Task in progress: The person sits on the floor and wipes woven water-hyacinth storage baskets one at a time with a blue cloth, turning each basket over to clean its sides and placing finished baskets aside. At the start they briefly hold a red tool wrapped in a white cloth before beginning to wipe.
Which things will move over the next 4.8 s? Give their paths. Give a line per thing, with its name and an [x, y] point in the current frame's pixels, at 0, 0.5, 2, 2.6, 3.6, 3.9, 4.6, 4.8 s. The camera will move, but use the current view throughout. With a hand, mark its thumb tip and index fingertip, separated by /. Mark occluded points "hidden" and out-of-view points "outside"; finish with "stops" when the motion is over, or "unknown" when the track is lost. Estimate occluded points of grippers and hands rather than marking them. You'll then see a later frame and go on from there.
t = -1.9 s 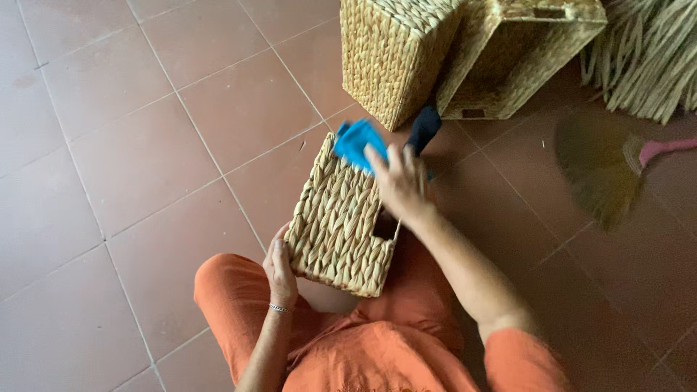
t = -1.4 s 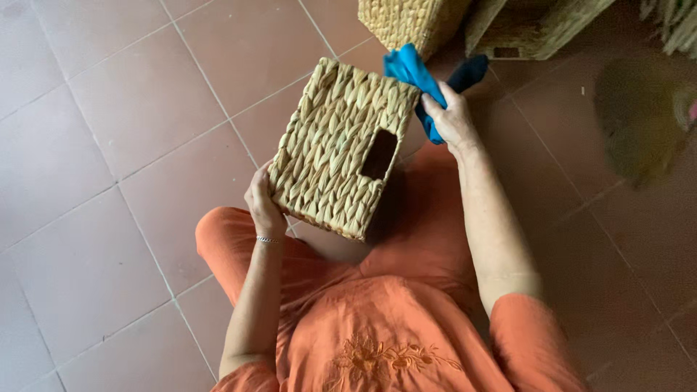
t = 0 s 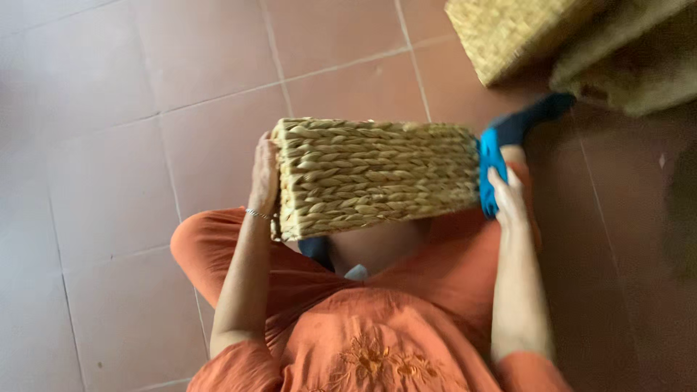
blue cloth: [490, 169] [501, 106] [497, 127] [382, 177] [418, 145] [419, 126] outside outside
woven water-hyacinth basket: [376, 177] [399, 154] [396, 175] [400, 176] [298, 119] [273, 128] [259, 110] [247, 108]
left hand: [266, 137]/[274, 128] [301, 156]/[308, 154] [297, 181]/[305, 173] [289, 188]/[300, 180] [218, 95]/[205, 90] [233, 112]/[183, 85] [346, 190]/[369, 160] [325, 209]/[337, 192]
right hand: [488, 158]/[488, 150] [495, 133]/[501, 116] [491, 155]/[497, 133] [399, 193]/[399, 185] [418, 146]/[422, 138] [424, 137]/[424, 127] outside outside

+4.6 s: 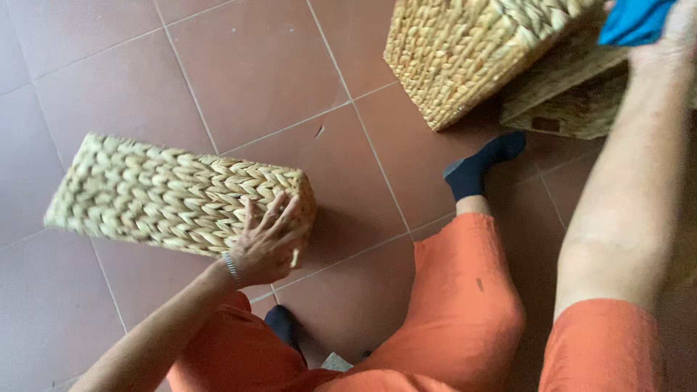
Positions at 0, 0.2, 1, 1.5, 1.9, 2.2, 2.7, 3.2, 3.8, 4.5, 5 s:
blue cloth: [635, 22] [624, 24] [441, 43] [498, 116] [490, 108] [419, 218] [464, 143] [404, 159] [362, 227] [377, 232] [407, 173]
woven water-hyacinth basket: [180, 201] [168, 200] [167, 219] stops
woven water-hyacinth basket: [479, 54] [479, 54] [391, 96] [410, 212] [431, 211] [440, 168] [420, 216] [424, 193] [428, 169] [424, 172] [418, 179]
left hand: [290, 258]/[309, 223] [270, 284]/[280, 262] [284, 214]/[284, 188] [304, 179]/[298, 143] [364, 199]/[358, 206] [389, 187]/[387, 200] [341, 225]/[346, 237] [333, 207]/[351, 206] [323, 199]/[344, 204] [326, 195]/[346, 204] [320, 194]/[333, 207]
right hand: outside outside [467, 64]/[460, 38] [542, 127]/[517, 111] [518, 117]/[513, 86] [418, 262]/[419, 242] [449, 154]/[468, 121] [415, 191]/[405, 177] [392, 252]/[366, 244] [413, 269]/[384, 256] [411, 206]/[397, 188]

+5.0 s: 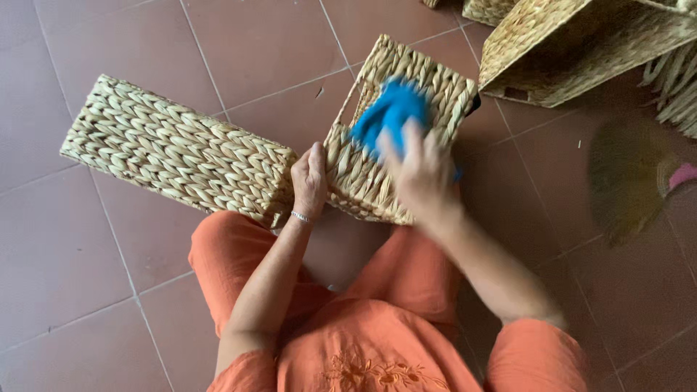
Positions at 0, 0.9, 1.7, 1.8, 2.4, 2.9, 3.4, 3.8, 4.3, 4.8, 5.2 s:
blue cloth: [391, 117] [385, 139] [388, 119] [389, 117] [400, 107] [418, 103] [428, 102] [413, 110] [380, 136] [394, 113] [404, 83]
woven water-hyacinth basket: [180, 152] [180, 152] [206, 121] [202, 111] [136, 246] [143, 300] [109, 333] [107, 329] [125, 321] stops
woven water-hyacinth basket: [400, 131] [396, 109] [371, 120] [373, 122] [375, 125] [381, 126] [390, 129] [397, 118] [405, 116] [404, 120] [403, 126]
left hand: [315, 146]/[326, 161] [324, 145]/[331, 133] [192, 61]/[203, 70] [166, 37]/[190, 57] [143, 319]/[155, 295] [145, 379]/[171, 358] [271, 311]/[232, 287] [252, 311]/[229, 288] [339, 125]/[343, 120] [331, 131]/[340, 145] [334, 135]/[341, 148]
right hand: [394, 146]/[383, 129] [412, 173]/[383, 160] [405, 153]/[394, 132] [407, 152]/[396, 131] [422, 142]/[415, 123] [442, 128]/[432, 108] [446, 121]/[444, 112] [429, 151]/[422, 112] [398, 167]/[383, 147] [390, 145]/[382, 123] [416, 88]/[433, 84]

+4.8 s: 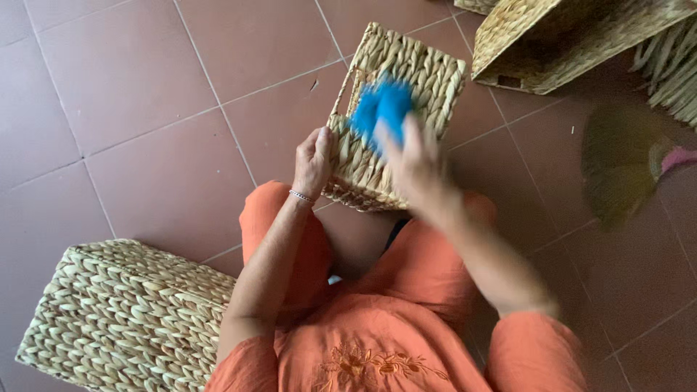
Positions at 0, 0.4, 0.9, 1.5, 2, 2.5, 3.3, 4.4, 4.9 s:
blue cloth: [383, 109] [393, 80] [348, 163] [373, 175] [469, 72] [413, 136] [334, 180] [321, 156] [291, 162]
woven water-hyacinth basket: [394, 117] [394, 122] [395, 120] [390, 119] [370, 149] [333, 200] [351, 145] stops
left hand: [325, 129]/[334, 143] [327, 133]/[335, 145] [308, 133]/[330, 148] [321, 136]/[330, 148] [303, 161]/[311, 160] [279, 239]/[310, 231] [248, 176]/[273, 164] [268, 188]/[258, 175] [271, 187]/[260, 174]
right hand: [381, 140]/[373, 119] [405, 85]/[420, 81] [362, 196]/[342, 182] [390, 210]/[368, 190] [471, 75]/[481, 48] [425, 143]/[417, 116] [341, 187]/[346, 178] [319, 195]/[307, 168] [312, 167]/[298, 144]

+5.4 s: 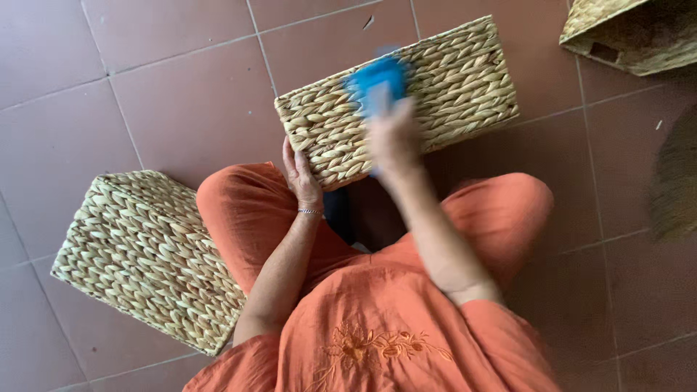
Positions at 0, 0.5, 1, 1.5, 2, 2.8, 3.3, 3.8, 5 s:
blue cloth: [378, 85] [469, 42] [331, 155] [485, 111] [487, 105] [481, 92] [319, 166] [451, 102] [448, 67]
woven water-hyacinth basket: [397, 100] [386, 100] [395, 97] [386, 107] [380, 99] [386, 96] [390, 91] [393, 95] [391, 84]
left hand: [296, 144]/[287, 127] [292, 140]/[284, 122] [291, 146]/[281, 127] [287, 136]/[281, 118] [286, 133]/[279, 115] [285, 125]/[277, 108] [285, 122]/[279, 105] [281, 125]/[283, 103] [286, 121]/[282, 104]
right hand: [366, 104]/[381, 100] [466, 39]/[471, 56] [329, 184]/[323, 161] [448, 121]/[512, 87] [489, 102]/[530, 75] [455, 97]/[515, 69] [336, 183]/[323, 152] [433, 121]/[461, 84] [448, 87]/[465, 55]

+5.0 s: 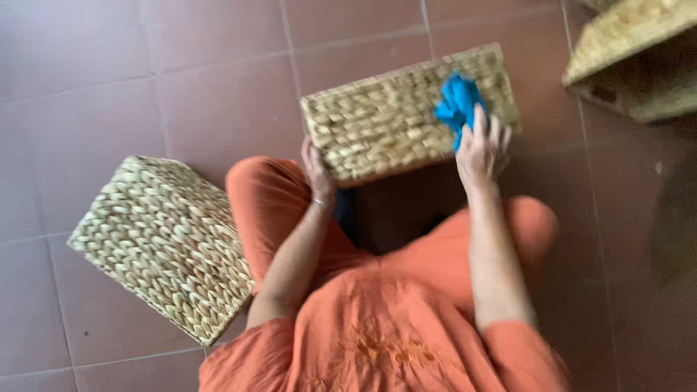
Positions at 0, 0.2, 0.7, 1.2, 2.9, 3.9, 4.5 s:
blue cloth: [461, 105] [456, 100] [320, 94] hidden [505, 62] [387, 88] [506, 98]
woven water-hyacinth basket: [408, 115] [414, 107] [420, 95] [411, 92] [413, 87] [417, 92] [425, 114]
left hand: [310, 137]/[308, 123] [316, 127]/[312, 116] [325, 116]/[318, 104] [329, 115]/[320, 107] [331, 107]/[323, 105] [321, 107]/[319, 103] [323, 128]/[330, 120]
right hand: [460, 121]/[477, 95] [441, 130]/[479, 98] [350, 111]/[339, 87] unknown

